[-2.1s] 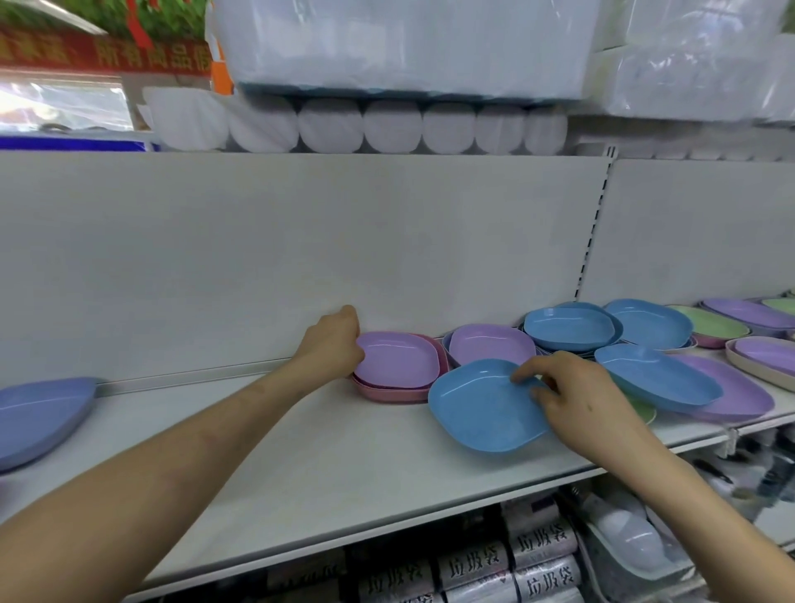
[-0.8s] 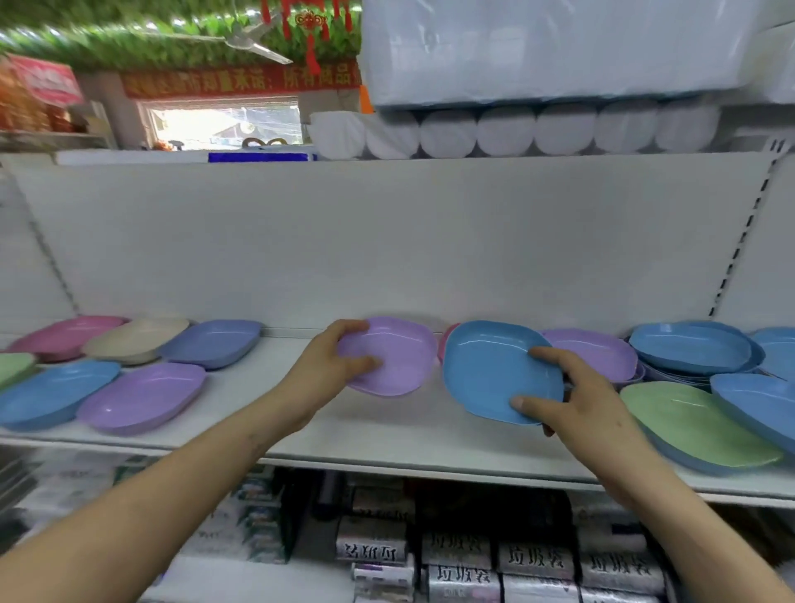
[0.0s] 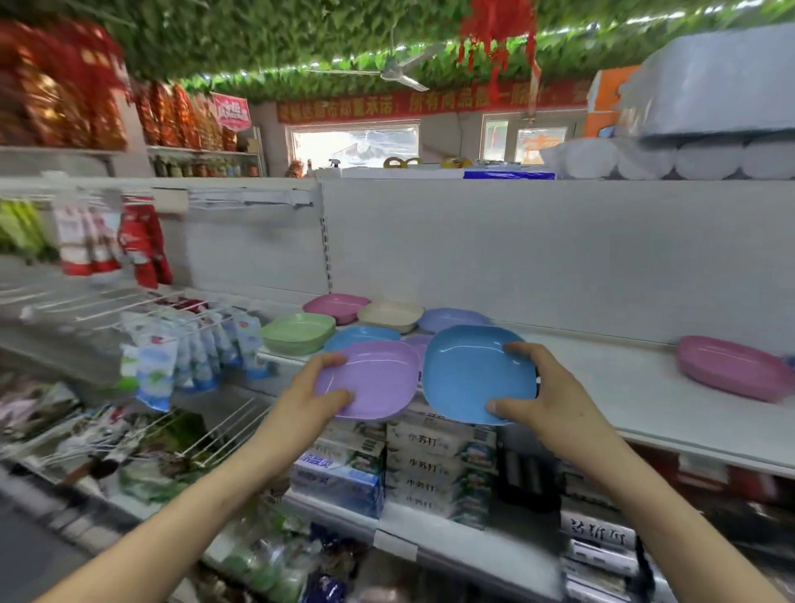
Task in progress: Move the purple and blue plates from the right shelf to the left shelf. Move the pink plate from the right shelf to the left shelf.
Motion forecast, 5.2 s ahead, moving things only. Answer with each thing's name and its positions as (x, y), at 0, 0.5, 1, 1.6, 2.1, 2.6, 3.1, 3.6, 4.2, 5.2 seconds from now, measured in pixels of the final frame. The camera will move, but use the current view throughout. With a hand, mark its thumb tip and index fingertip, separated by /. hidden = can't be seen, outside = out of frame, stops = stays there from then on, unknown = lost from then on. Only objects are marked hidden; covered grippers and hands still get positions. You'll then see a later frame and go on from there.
small purple plate: (370, 379) (276, 377) (264, 317) (259, 291) (246, 294) (298, 285) (404, 325) (424, 345) (430, 346) (430, 346)
small blue plate: (479, 374) (388, 367) (371, 322) (358, 331) (354, 342) stops
left hand: (351, 391)/(349, 360) (272, 391)/(270, 351) (256, 327)/(261, 299) (255, 304)/(259, 279) (245, 305)/(250, 282) (299, 296)/(313, 274) (405, 328)/(409, 303) (420, 359)/(410, 353) (513, 345)/(514, 334) (685, 353)/(682, 334)
right hand: (491, 406)/(506, 348) (396, 394)/(411, 340) (374, 345)/(393, 301) (355, 345)/(382, 319) (350, 353)/(373, 334) (402, 315)/(413, 310) (493, 330)/(494, 327) (524, 336)/(523, 335) (602, 376)/(599, 371) outside

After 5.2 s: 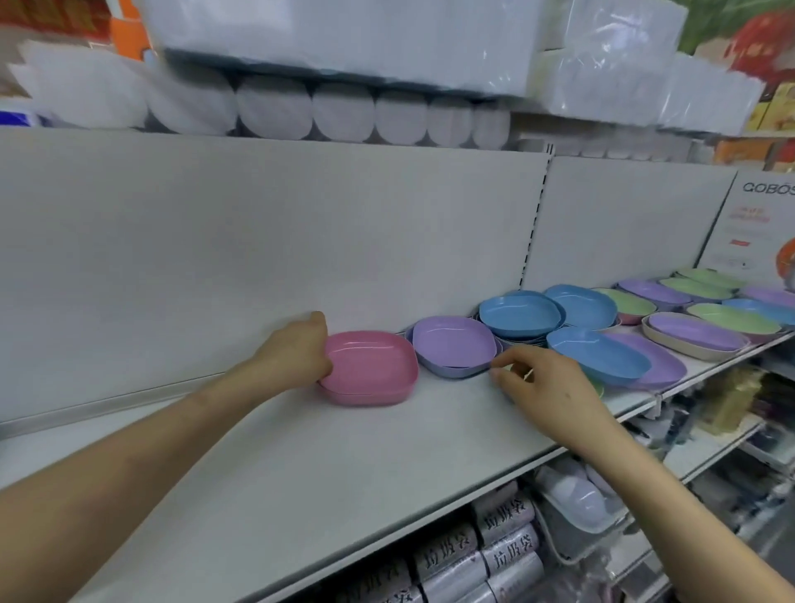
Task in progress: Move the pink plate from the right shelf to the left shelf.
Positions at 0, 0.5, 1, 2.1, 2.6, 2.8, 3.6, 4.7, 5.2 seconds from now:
small pink plate: (368, 363) (348, 361) (288, 338) outside hidden hidden hidden outside outside
small pink plate: (369, 398) (369, 398) (353, 375) (151, 440) hidden hidden outside outside outside
left hand: (322, 366)/(316, 342) (292, 343)/(295, 329) (232, 353)/(249, 335) outside unknown
right hand: (499, 370)/(494, 370) (447, 358)/(442, 360) (382, 367)/(394, 381) (224, 452)/(204, 385) outside unknown

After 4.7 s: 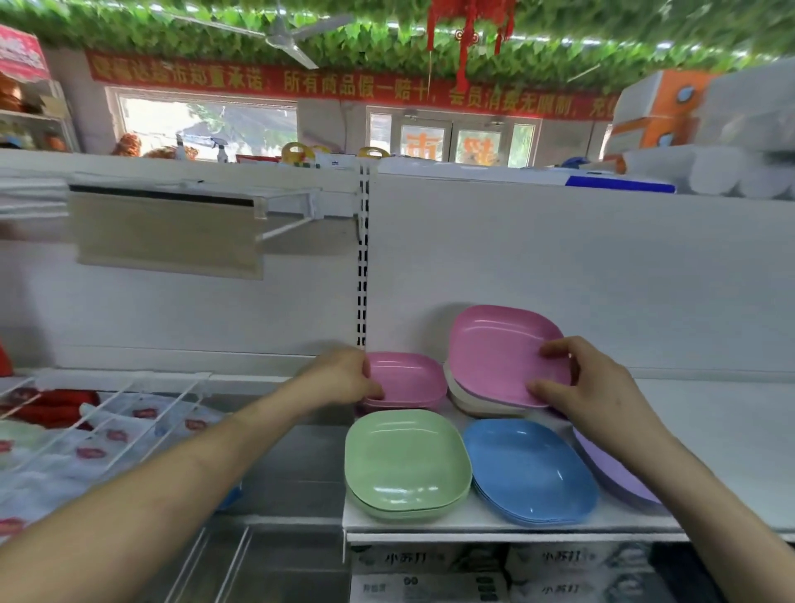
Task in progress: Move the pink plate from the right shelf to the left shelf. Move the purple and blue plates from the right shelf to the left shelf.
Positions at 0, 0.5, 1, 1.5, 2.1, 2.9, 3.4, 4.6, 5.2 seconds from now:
small pink plate: (402, 377) (394, 392) hidden hidden hidden hidden hidden hidden hidden
small pink plate: (508, 356) (407, 355) (394, 375) (399, 375) (418, 373) stops
left hand: (384, 394)/(365, 386) (331, 350)/(326, 343) (366, 379)/(359, 359) (368, 367)/(361, 345) (693, 381)/(687, 373) outside outside outside outside
right hand: (533, 386)/(541, 354) (431, 372)/(440, 347) (412, 395)/(428, 381) (434, 369)/(437, 357) outside outside outside outside outside

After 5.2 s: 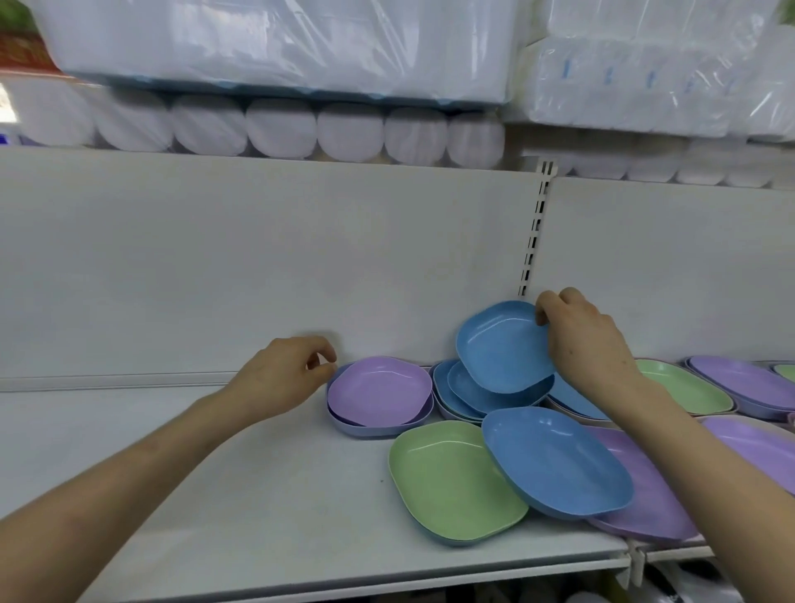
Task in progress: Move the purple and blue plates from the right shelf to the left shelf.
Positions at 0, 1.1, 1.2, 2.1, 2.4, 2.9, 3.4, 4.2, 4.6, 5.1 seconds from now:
small purple plate: (380, 390) (367, 375) (363, 371) outside outside hidden outside outside outside outside
small blue plate: (507, 347) (492, 354) (488, 345) (171, 410) outside outside outside outside outside outside
left hand: (331, 361)/(333, 361) (319, 347)/(342, 327) (309, 352)/(338, 325) outside outside unknown
right hand: (569, 328)/(548, 320) (556, 344)/(521, 338) (552, 344)/(514, 337) (149, 457)/(183, 366) outside outside outside outside outside outside

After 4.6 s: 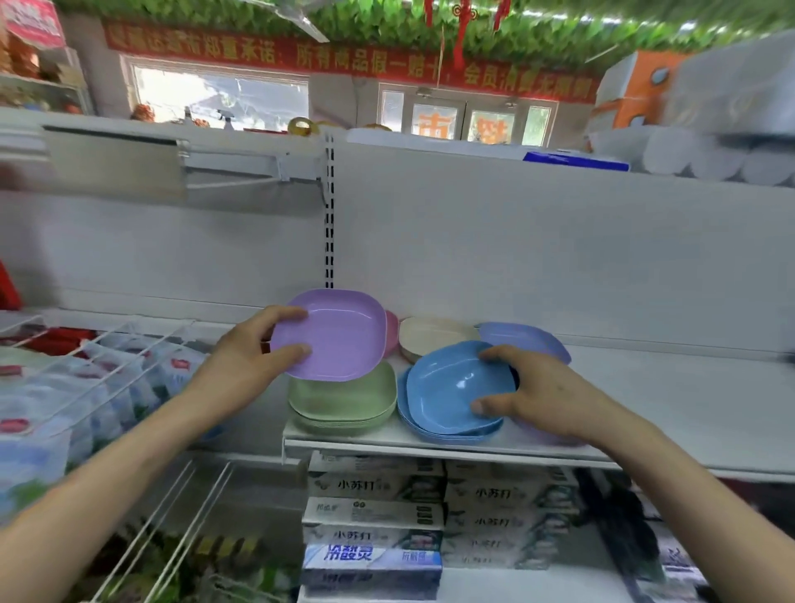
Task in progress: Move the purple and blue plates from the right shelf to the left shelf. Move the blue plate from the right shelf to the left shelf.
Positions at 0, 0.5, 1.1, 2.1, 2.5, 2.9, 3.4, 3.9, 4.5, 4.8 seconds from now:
small purple plate: (330, 334) (323, 337) (472, 343) (563, 402) (587, 402) stops
small blue plate: (461, 388) (450, 399) (454, 404) stops
left hand: (303, 345)/(306, 315) (296, 351)/(297, 318) (441, 355)/(438, 315) (538, 414)/(514, 400) (591, 384)/(576, 355) (777, 415)/(767, 399) outside outside outside outside
right hand: (471, 407)/(479, 352) (459, 425)/(463, 381) (601, 372)/(595, 355) (690, 401)/(682, 382) (717, 410)/(710, 391) outside outside outside outside outside

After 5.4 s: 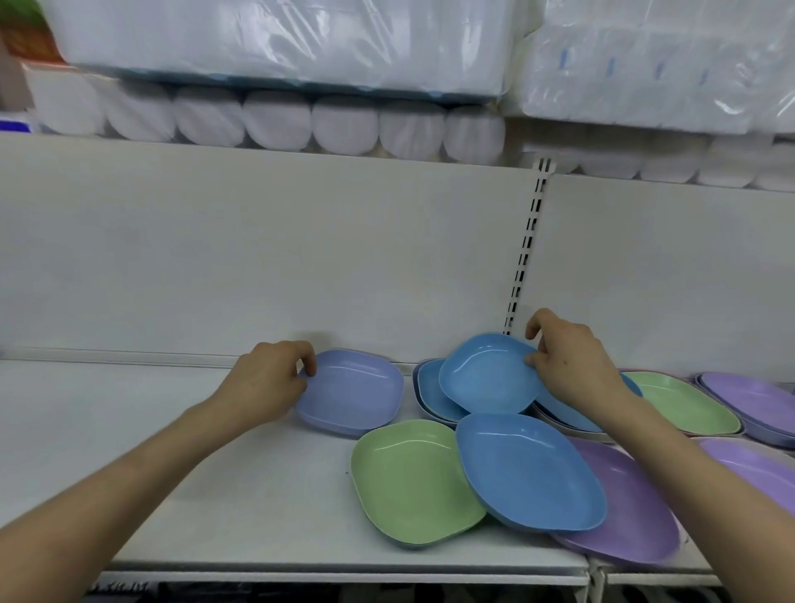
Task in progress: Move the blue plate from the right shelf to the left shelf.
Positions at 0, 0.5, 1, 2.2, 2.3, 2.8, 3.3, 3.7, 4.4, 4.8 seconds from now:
periwinkle blue plate: (349, 390) (333, 369) (291, 367) hidden hidden hidden outside outside outside outside
small blue plate: (491, 373) (486, 356) (450, 342) outside outside outside outside outside outside outside
left hand: (292, 378)/(309, 376) (268, 362)/(293, 369) (224, 376)/(256, 365) unknown
right hand: (534, 353)/(532, 337) (538, 349)/(532, 338) (485, 352)/(478, 336) outside outside outside outside outside outside outside

